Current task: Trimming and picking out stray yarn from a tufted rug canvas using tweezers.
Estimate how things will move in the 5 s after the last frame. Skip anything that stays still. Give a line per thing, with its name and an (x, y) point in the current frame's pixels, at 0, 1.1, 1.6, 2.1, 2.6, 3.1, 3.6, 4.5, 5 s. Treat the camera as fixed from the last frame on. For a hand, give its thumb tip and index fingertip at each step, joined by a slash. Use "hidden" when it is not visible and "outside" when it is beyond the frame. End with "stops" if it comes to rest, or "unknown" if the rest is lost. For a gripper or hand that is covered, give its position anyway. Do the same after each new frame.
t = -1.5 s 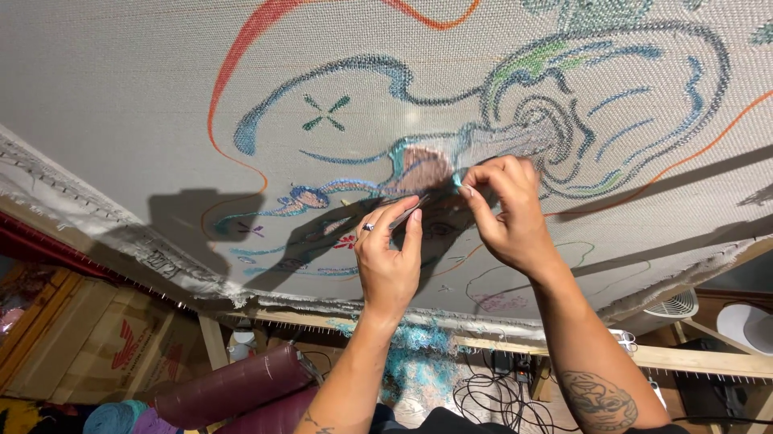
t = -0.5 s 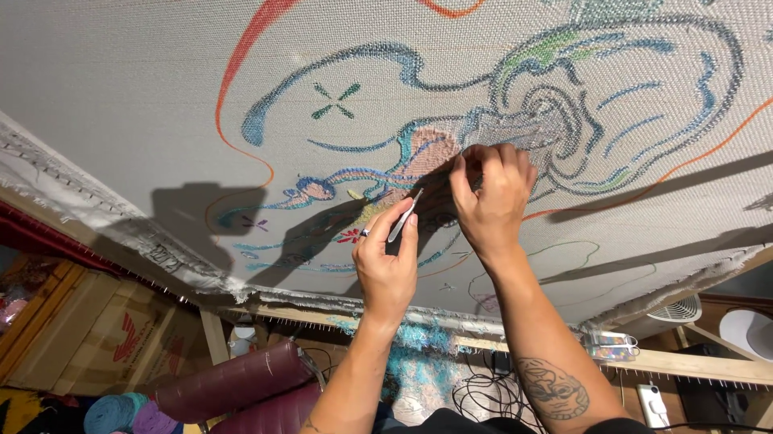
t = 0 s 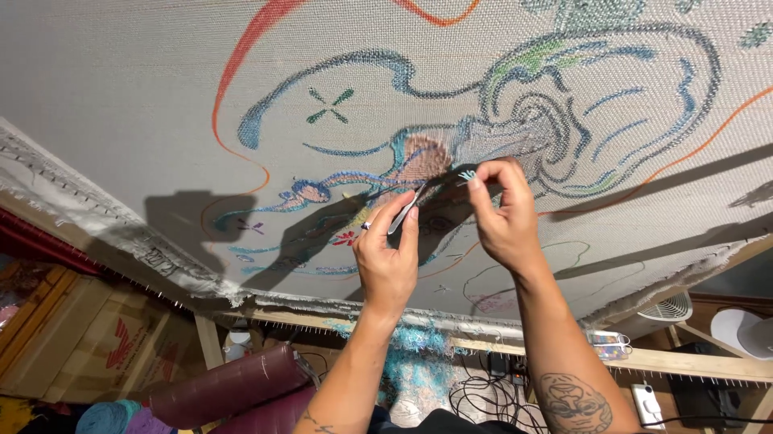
metal tweezers: (405, 212) (435, 208) (412, 211) (423, 204) (441, 193) (452, 213) (442, 205) stops
left hand: (415, 211)/(415, 194) (450, 202)/(450, 194) (420, 212)/(416, 199) (438, 201)/(432, 185) (452, 183)/(448, 174) (467, 204)/(462, 197) (456, 187)/(451, 179) (455, 192)/(446, 183) (462, 187)/(456, 183)
right hand: (471, 180)/(474, 183) (460, 188)/(466, 178) (446, 165)/(455, 169) (460, 191)/(471, 188) (502, 179)/(508, 183) (497, 168)/(518, 153) (508, 167)/(525, 156) (471, 172)/(527, 123) (467, 176)/(523, 122)

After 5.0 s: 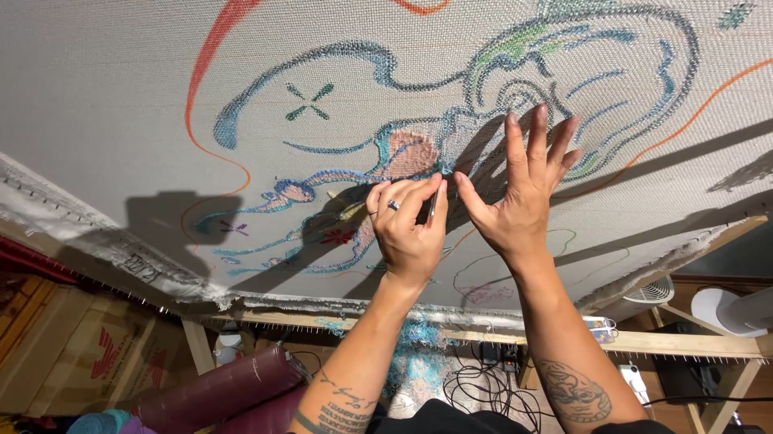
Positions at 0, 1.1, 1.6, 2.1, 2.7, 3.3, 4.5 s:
metal tweezers: (432, 203) (417, 200) (389, 186) (387, 202) (460, 208) (535, 215) (553, 227)
left hand: (447, 182)/(442, 179) (428, 194)/(422, 185) (399, 190)/(399, 182) (390, 203)/(399, 199) (528, 223)/(518, 221) (522, 232)/(516, 225) (533, 243)/(525, 237)
right hand: (452, 171)/(506, 114) (427, 194)/(457, 127) (419, 219)/(454, 137) (415, 218)/(455, 134) (420, 224)/(446, 150) (428, 223)/(447, 156) (430, 217)/(452, 150)

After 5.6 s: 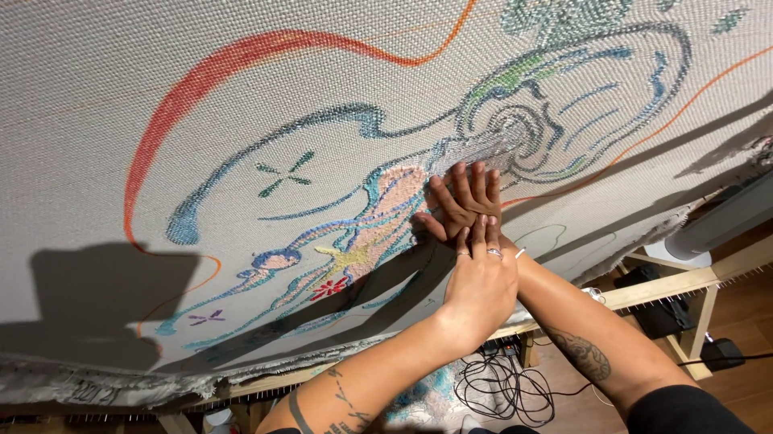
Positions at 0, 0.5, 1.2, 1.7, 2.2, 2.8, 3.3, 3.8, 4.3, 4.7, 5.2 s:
metal tweezers: (518, 254) (516, 255) (510, 256) (511, 250) (517, 250) (522, 247) (516, 256) (433, 260) (404, 276) (384, 282) (373, 281)
left hand: (507, 271)/(498, 244) (512, 275)/(499, 252) (507, 277)/(494, 257) (510, 271)/(496, 255) (511, 268)/(499, 251) (515, 268)/(504, 246) (518, 274)/(514, 284) (437, 269)/(445, 291) (402, 268)/(419, 279) (380, 276)/(401, 272) (372, 278)/(387, 267)
right hand: (417, 219)/(428, 178) (419, 220)/(434, 180) (419, 237)/(427, 195) (417, 236)/(431, 193) (418, 245)/(432, 194) (426, 260)/(431, 197) (433, 267)/(431, 204) (452, 269)/(433, 223) (485, 229)/(496, 255) (525, 241)/(444, 228) (538, 249)/(458, 262)

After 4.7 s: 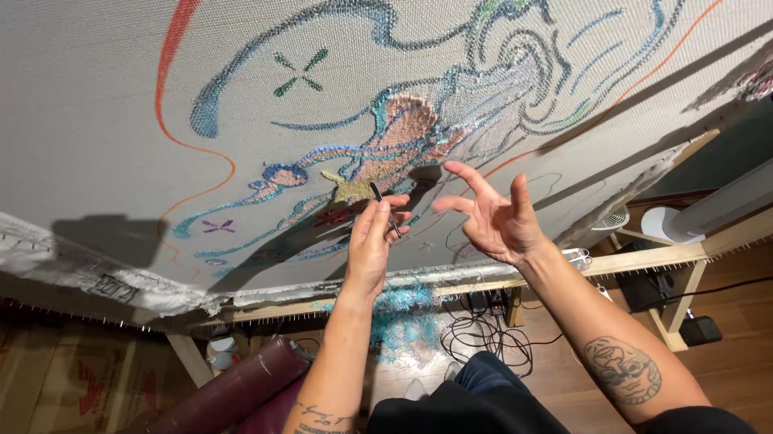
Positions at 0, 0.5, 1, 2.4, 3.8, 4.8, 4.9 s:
metal tweezers: (385, 210) (375, 209) (386, 186) (421, 157) (438, 160) (415, 181) (412, 182)
left hand: (383, 203)/(403, 203) (374, 205)/(389, 197) (385, 187)/(392, 174) (430, 158)/(427, 146) (448, 150)/(446, 140) (419, 182)/(420, 175) (418, 184)/(416, 177)
right hand: (530, 170)/(450, 163) (541, 183)/(461, 190) (564, 167)/(500, 203) (461, 150)/(460, 136) (466, 142)/(467, 126) (439, 140)/(444, 128) (437, 137)/(440, 130)

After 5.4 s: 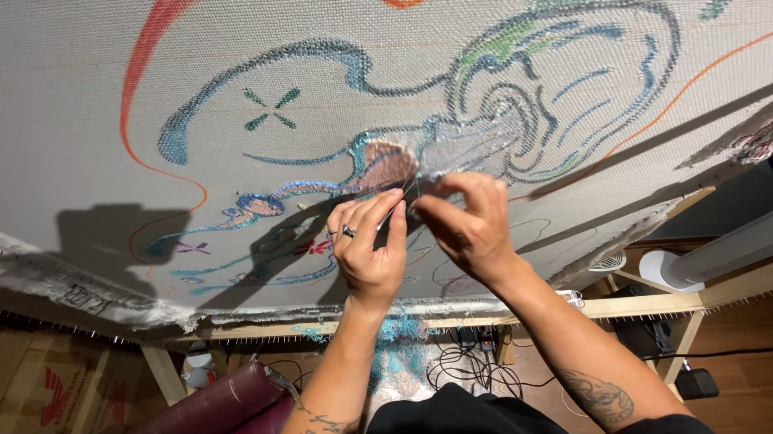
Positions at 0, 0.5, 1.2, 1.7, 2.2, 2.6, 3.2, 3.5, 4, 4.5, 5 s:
metal tweezers: (400, 199) (404, 200) (409, 227) (382, 219) (379, 220) (388, 209) (393, 207) (399, 202) (402, 207) (412, 208) (411, 205)
light blue yarn tuft: hidden hidden hidden (413, 158) (416, 179) (420, 189) (420, 193) hidden hidden hidden hidden
left hand: (404, 202)/(402, 194) (415, 187)/(413, 179) (423, 217)/(424, 210) (390, 221)/(387, 215) (387, 222)/(384, 214) (393, 214)/(391, 205) (399, 211)/(397, 202) (412, 193)/(409, 183) (418, 182)/(415, 172) (425, 189)/(426, 181) (424, 178)/(423, 168)
right hand: (416, 213)/(419, 205) (434, 208)/(432, 197) (432, 194)/(434, 180) (408, 160)/(421, 160) (418, 177)/(426, 177) (422, 181)/(430, 183) (425, 195)/(429, 189) (435, 192)/(434, 185) (440, 189)/(441, 183) stops

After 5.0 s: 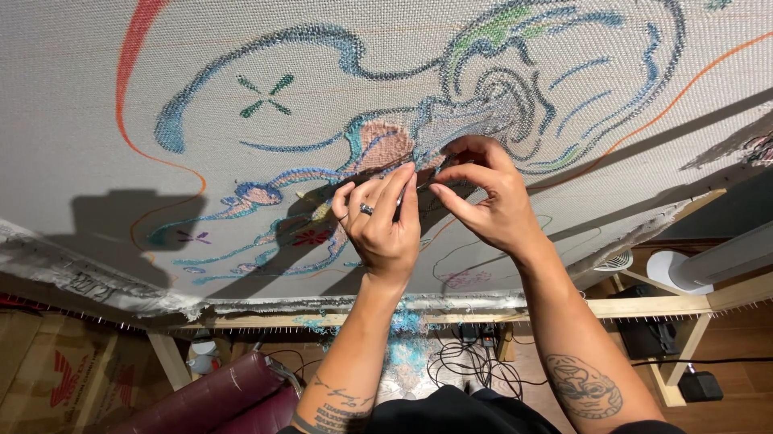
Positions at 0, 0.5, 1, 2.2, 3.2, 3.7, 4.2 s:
right hand: (435, 188)/(438, 180) (437, 187)/(438, 180) (437, 189)/(439, 181) (437, 185)/(438, 179) (438, 185)/(439, 177) (454, 170)/(469, 151) (451, 181)/(466, 150)

